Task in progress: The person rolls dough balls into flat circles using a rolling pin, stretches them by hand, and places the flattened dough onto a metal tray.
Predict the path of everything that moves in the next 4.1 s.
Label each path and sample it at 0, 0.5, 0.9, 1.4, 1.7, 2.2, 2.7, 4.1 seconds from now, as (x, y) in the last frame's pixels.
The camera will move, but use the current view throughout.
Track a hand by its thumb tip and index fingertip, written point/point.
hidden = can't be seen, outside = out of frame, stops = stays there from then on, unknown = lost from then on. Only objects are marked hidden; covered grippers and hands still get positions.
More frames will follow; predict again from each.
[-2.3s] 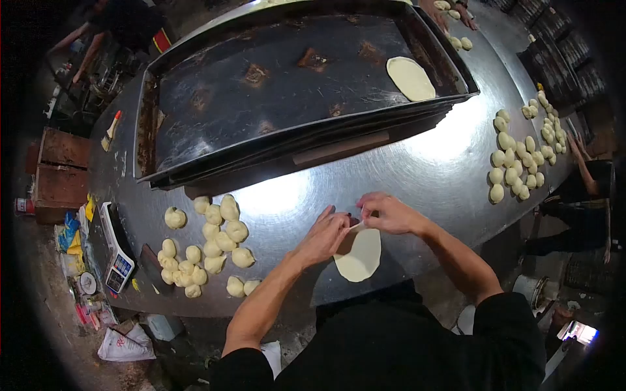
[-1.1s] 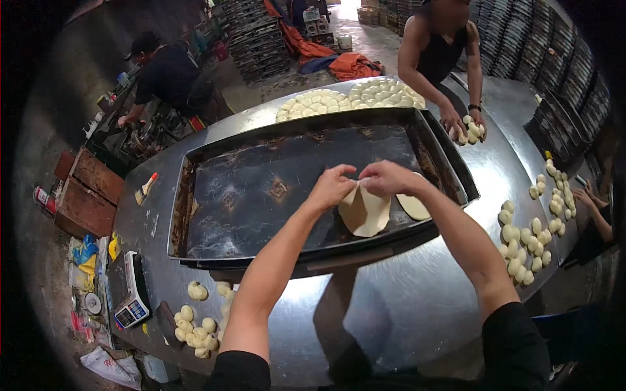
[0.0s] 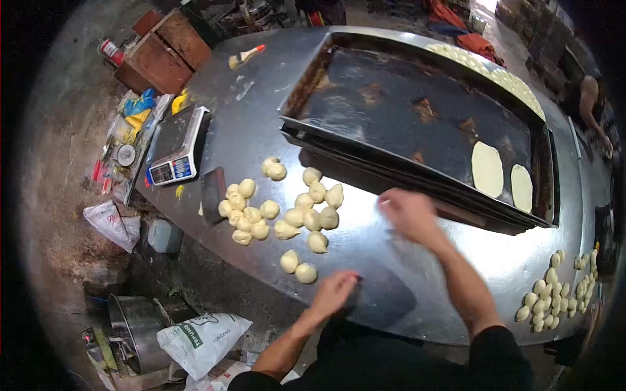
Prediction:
white rolling pin: (458, 212) (458, 212) (458, 212) (458, 212) (458, 212) (420, 250) (419, 284) (416, 294)
pale dough piece: (335, 195) (374, 241) (404, 281) (413, 289) (410, 290) (411, 291) (414, 289) (416, 281)
left hand: (354, 279)/(355, 274) (315, 291)/(319, 285) (400, 282)/(404, 264) (396, 313)/(411, 291) (407, 321)/(418, 294) (416, 331)/(425, 304) (411, 263)/(407, 241) (405, 276)/(406, 253)
right hand: (381, 207)/(384, 202) (371, 243)/(392, 216) (401, 290)/(408, 276) (397, 311)/(415, 290) (434, 284)/(437, 277) (441, 264)/(439, 246) (431, 282)/(440, 266) (424, 309)/(430, 294)

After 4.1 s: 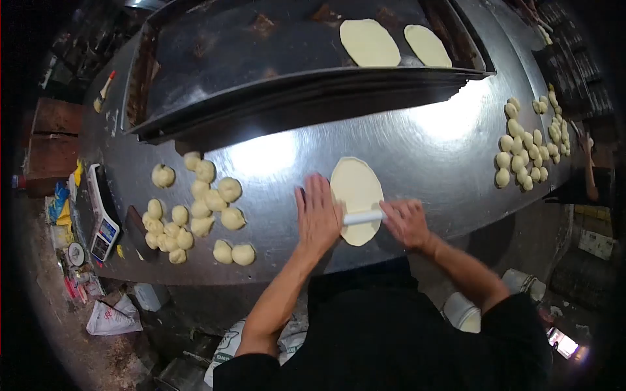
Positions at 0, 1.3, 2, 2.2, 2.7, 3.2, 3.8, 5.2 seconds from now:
white rolling pin: (360, 217) (343, 106) (343, 106) (343, 106) (343, 106) (343, 106) (343, 106) (321, 173)
pale dough piece: (356, 200) (359, 223) (297, 25) (305, 52) stops
pale dough piece: (230, 189) (230, 189) (230, 189) (230, 189) (230, 189) (304, 217) (333, 214) (330, 202)
left hand: (338, 203)/(323, 179) (341, 200)/(348, 181) outside (285, 25)/(281, 20) (175, 124)/(180, 111) (262, 248)/(259, 236) (325, 244)/(325, 216) (299, 145)/(285, 128)
right hand: (382, 227)/(378, 209) (376, 206)/(370, 194) outside (305, 19)/(302, 16) (235, 102)/(234, 98) (298, 225)/(290, 205) (327, 249)/(331, 217) (343, 179)/(342, 156)

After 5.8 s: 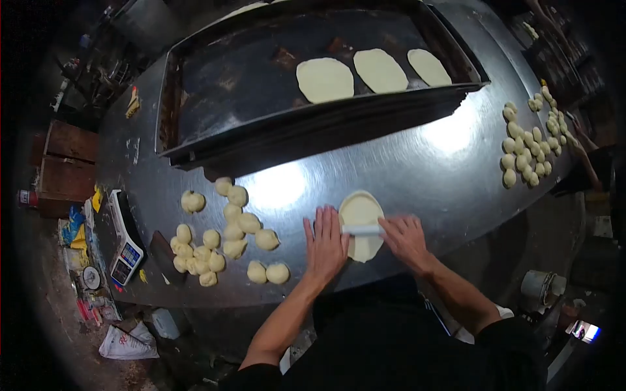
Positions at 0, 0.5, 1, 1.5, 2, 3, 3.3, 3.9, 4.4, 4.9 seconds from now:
white rolling pin: (360, 230) (358, 213) (361, 217) (354, 136) (354, 136) (354, 136) (354, 136) (354, 136) (354, 136) (344, 154)
pale dough piece: (361, 225) (361, 217) (360, 221) (361, 224) (338, 224) (267, 97) (262, 93) stops
pale dough piece: (267, 239) (267, 239) (267, 239) (267, 239) (267, 239) (267, 239) (267, 239) (344, 231) stops
left hand: (347, 236)/(336, 213) (341, 185)/(332, 163) (346, 220)/(336, 198) (348, 200)/(350, 192) (310, 208)/(314, 169) (236, 76)/(235, 78) (199, 202)/(200, 197) (338, 247)/(332, 224) (353, 269)/(345, 240) (374, 258)/(363, 226)
right hand: (384, 236)/(381, 220) (384, 223)/(379, 206) (386, 220)/(387, 204) (365, 188)/(367, 182) (359, 199)/(353, 182) (266, 67)/(267, 66) (255, 225)/(265, 214) (342, 246)/(339, 227) (349, 262)/(350, 231) (373, 162)/(363, 147)

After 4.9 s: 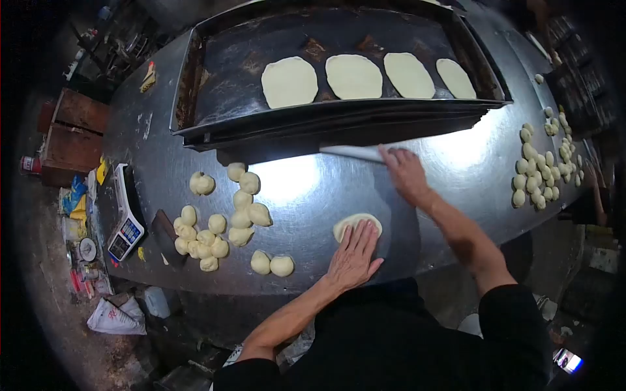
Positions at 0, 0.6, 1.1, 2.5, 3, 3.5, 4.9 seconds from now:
white rolling pin: (364, 153) (355, 218) (363, 246) (363, 179) (352, 137) stops
pale dough piece: (357, 229) (359, 226) (358, 217) (357, 220) (361, 236) (302, 174) (221, 100)
left hand: (381, 261)/(374, 228) (334, 201)/(314, 184) (346, 237)/(333, 213) (347, 154)/(342, 135) (350, 214)/(351, 206) (258, 149)/(261, 93) (185, 172)/(186, 167)
right hand: (391, 165)/(384, 149) (373, 208)/(372, 184) (384, 253)/(384, 237) (378, 154)/(382, 143) (371, 208)/(368, 197) (299, 144)/(295, 129) (234, 183)/(233, 176)

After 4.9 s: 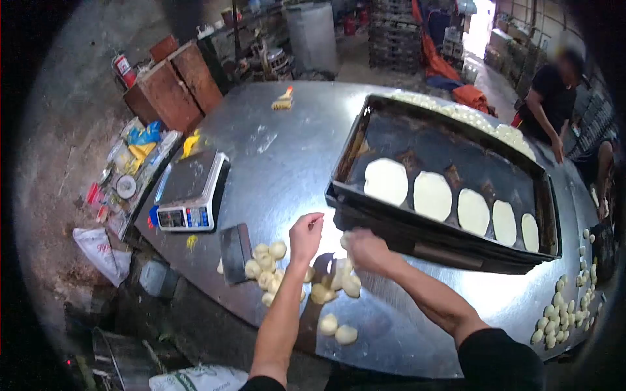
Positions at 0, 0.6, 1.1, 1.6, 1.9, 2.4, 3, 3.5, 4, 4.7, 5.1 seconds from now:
white rolling pin: (446, 254) (446, 254) (446, 254) (446, 254) (446, 254) (423, 295) (429, 293) (407, 350) (433, 298) (431, 309) (416, 337)
pale dough piece: (348, 239) (366, 240) (413, 261) (418, 324) (414, 325) (416, 326) (420, 316) (415, 326) (421, 317) stops
left hand: (320, 218)/(320, 214) (361, 174)/(359, 173) (333, 302)/(334, 300) (405, 345)/(415, 324) (417, 351)/(423, 326) (424, 362)/(431, 335) (428, 270)/(423, 255) (392, 347)/(397, 325) (431, 271)/(431, 256) (427, 292)/(431, 275) (413, 318)/(417, 297)
right hand: (349, 250)/(350, 243) (370, 255)/(366, 249) (414, 270)/(415, 257) (401, 346)/(418, 323) (440, 314)/(441, 303) (439, 311)/(442, 296) (438, 304)/(442, 288) (421, 363)/(430, 347) (445, 313)/(448, 296) (444, 309)/(454, 294) (425, 350)/(431, 336)

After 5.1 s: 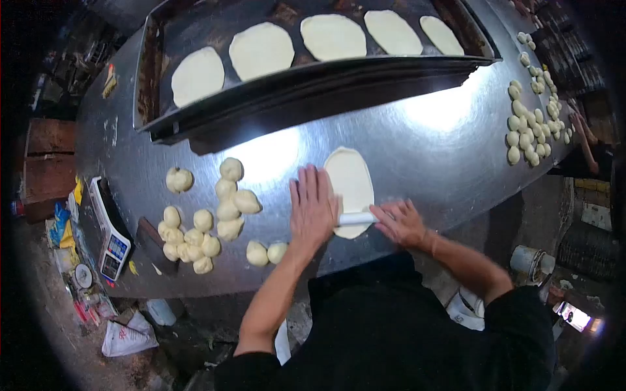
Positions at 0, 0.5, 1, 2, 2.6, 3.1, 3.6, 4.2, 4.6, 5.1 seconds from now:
white rolling pin: (354, 218) (347, 153) (332, 105) (332, 105) (332, 105) (332, 105) (332, 105) (332, 105) (333, 103) (384, 191)
pale dough piece: (349, 193) (348, 198) (349, 210) outside outside outside stops
pale dough piece: (231, 169) (231, 169) (231, 169) hidden hidden (230, 169) (305, 182) (396, 199) (396, 195) (408, 207)
left hand: (336, 198)/(323, 172) (330, 137)/(316, 114) (335, 184)/(333, 177) outside outside (292, 246)/(292, 235) (334, 235)/(326, 220) (394, 227)/(392, 198) (422, 219)/(409, 188) (410, 231)/(397, 206)
right hand: (378, 225)/(373, 207) (367, 135)/(365, 119) (360, 172)/(365, 167) outside outside (232, 172)/(230, 151) (384, 216)/(375, 198) (396, 228)/(398, 196) (353, 120)/(345, 107) (418, 192)/(406, 177)

